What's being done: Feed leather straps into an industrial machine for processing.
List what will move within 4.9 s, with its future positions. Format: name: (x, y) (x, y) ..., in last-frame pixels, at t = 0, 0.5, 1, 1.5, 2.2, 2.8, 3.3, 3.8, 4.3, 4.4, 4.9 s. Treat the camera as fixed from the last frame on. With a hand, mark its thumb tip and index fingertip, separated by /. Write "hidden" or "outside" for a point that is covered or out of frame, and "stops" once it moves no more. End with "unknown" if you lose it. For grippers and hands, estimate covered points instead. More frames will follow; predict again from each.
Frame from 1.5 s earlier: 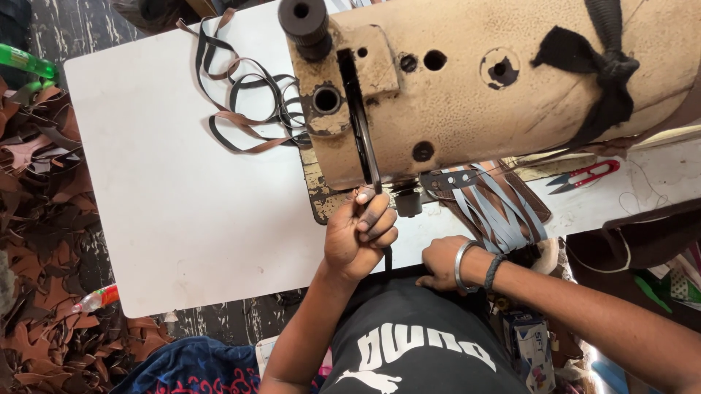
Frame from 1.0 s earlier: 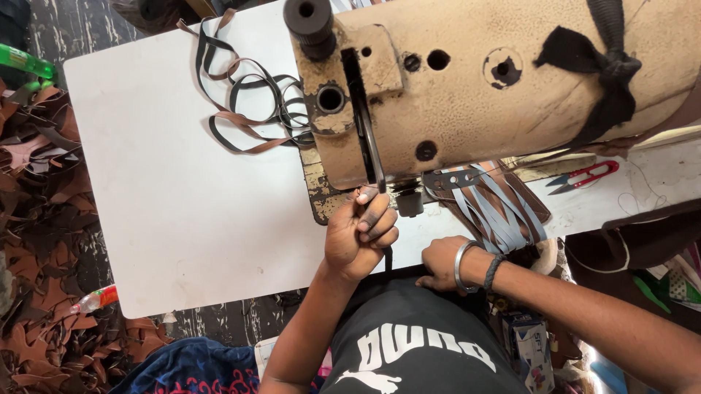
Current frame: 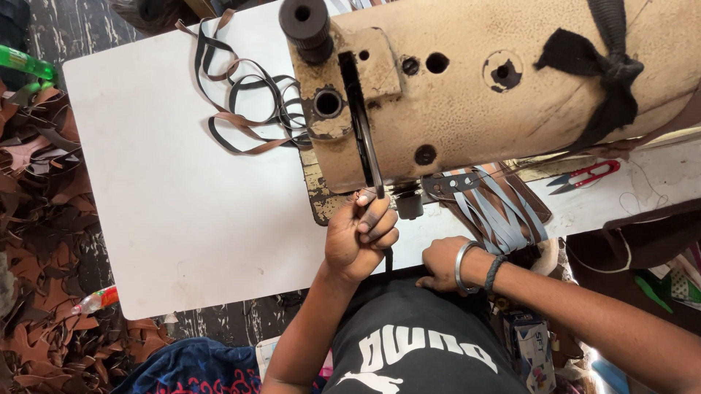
tangled bunch of black and brown straps: (252, 96) (252, 96) (238, 95) (187, 48) (212, 67) stops
long black strap: (389, 259) (388, 259) (374, 230) (374, 230) (374, 230) (374, 230) (374, 230) (374, 230) (380, 248) (373, 221) (380, 236)
brown leather strap with grey back: hidden hidden hidden (472, 194) (443, 203) (409, 261) (369, 219) (364, 233) (365, 231) (366, 232) (372, 247)
left hand: (358, 188)/(359, 206) (359, 188)/(358, 206) (312, 169)/(325, 164) (221, 99)/(200, 77) (441, 236)/(441, 209) (360, 228)/(383, 233) (377, 237)/(375, 229) (356, 222)/(348, 218) (359, 215)/(356, 200) (359, 212)/(356, 197) (360, 203)/(359, 193)
right hand: (420, 287)/(449, 281) (419, 286)/(449, 282) (417, 239)/(424, 242) (466, 146)/(474, 140) (458, 197)/(459, 193) (486, 307)/(480, 300) (380, 266)/(379, 259) (370, 273)/(376, 264) (372, 251)/(374, 246) (374, 253)/(377, 250) (380, 311)/(384, 304)

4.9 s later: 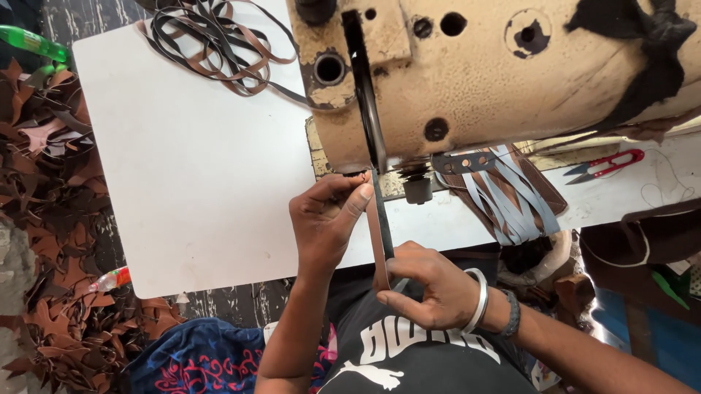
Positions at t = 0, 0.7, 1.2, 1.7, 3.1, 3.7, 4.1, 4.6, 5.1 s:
long black strap: (384, 224) (380, 232) (382, 251) (386, 253) stops
brown leather strap with grey back: (376, 235) (371, 232) (382, 258) (386, 260) stops
left hand: (365, 190)/(363, 180) (357, 171)/(392, 183) (358, 165)/(364, 182) stops
right hand: (382, 300)/(387, 293) (375, 305)/(365, 304) (383, 297)/(378, 306) stops

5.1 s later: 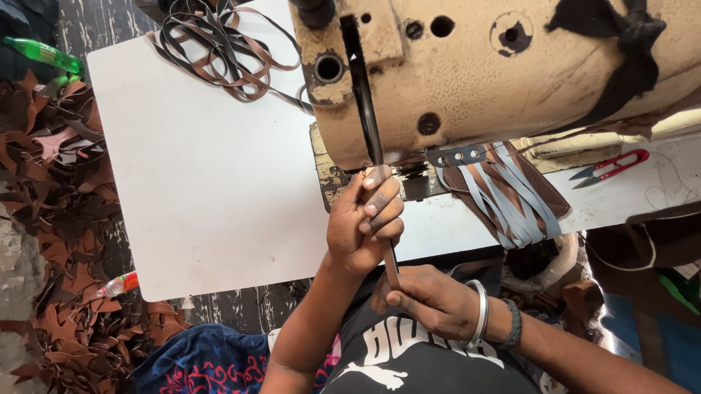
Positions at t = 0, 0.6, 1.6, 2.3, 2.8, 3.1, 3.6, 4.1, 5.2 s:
long black strap: (393, 254) (392, 252) (392, 250) (393, 252) (392, 253) (389, 255) (389, 255) (400, 228) (400, 228)
brown leather strap with grey back: (390, 265) (389, 263) (389, 263) (388, 264) (387, 264) (378, 217) hidden hidden hidden
left hand: (361, 167)/(368, 188) (360, 168)/(366, 186) (361, 168)/(367, 187) (365, 170)/(368, 188) (362, 170)/(366, 188) (366, 170)/(367, 187) (368, 170)/(367, 187) (353, 182)/(360, 184) (356, 165)/(341, 136)
right hand: (387, 297)/(385, 308) (385, 294)/(384, 306) (386, 292)/(389, 308) (383, 292)/(388, 308) (384, 293)/(388, 306) (382, 298)/(386, 308) (382, 299)/(386, 309) (498, 311)/(515, 310) unknown

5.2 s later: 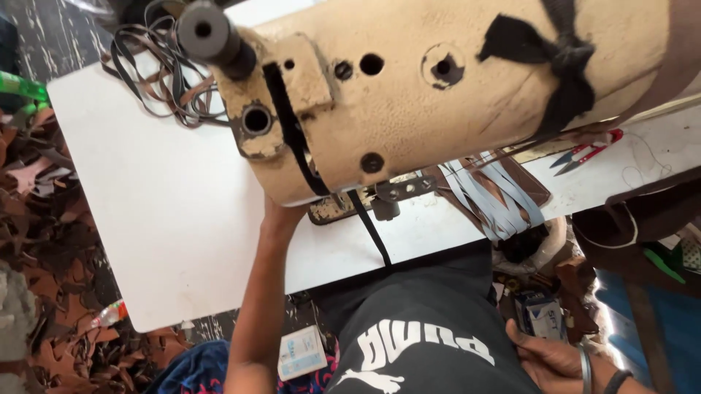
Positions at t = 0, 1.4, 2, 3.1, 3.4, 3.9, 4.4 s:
tangled bunch of black and brown straps: (170, 71) (166, 97) stops
long black strap: (372, 232) (372, 232) (372, 232) (343, 261) (344, 257) (343, 254) (357, 253)
brown leather strap with grey back: hidden (408, 194) (403, 271) (352, 239) (352, 242) (352, 238) (361, 240)
left hand: (325, 176)/(307, 150) (310, 215)/(325, 223) (344, 244)/(365, 243) (342, 215)/(340, 207) (342, 214)/(341, 207) (340, 207)/(337, 215) (359, 230)/(374, 226)

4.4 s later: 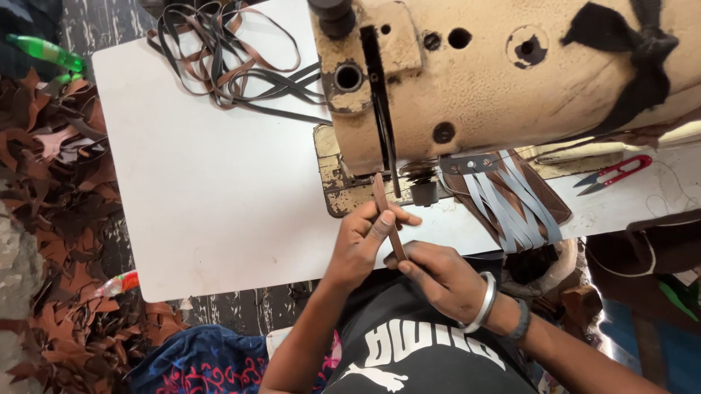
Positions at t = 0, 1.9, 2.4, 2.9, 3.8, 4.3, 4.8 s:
long black strap: (398, 228) (391, 253) (391, 254) (387, 255) (384, 244) (385, 261) (389, 261)
brown leather strap with grey back: (389, 224) (387, 214) (382, 207) (377, 205) (377, 223) (385, 270) (391, 271)
left hand: (390, 213)/(403, 212) (385, 214)/(404, 225) (386, 214)/(404, 226) (381, 215)/(399, 224) (347, 183)/(384, 175) (351, 169)/(370, 181) (353, 169)/(366, 186)

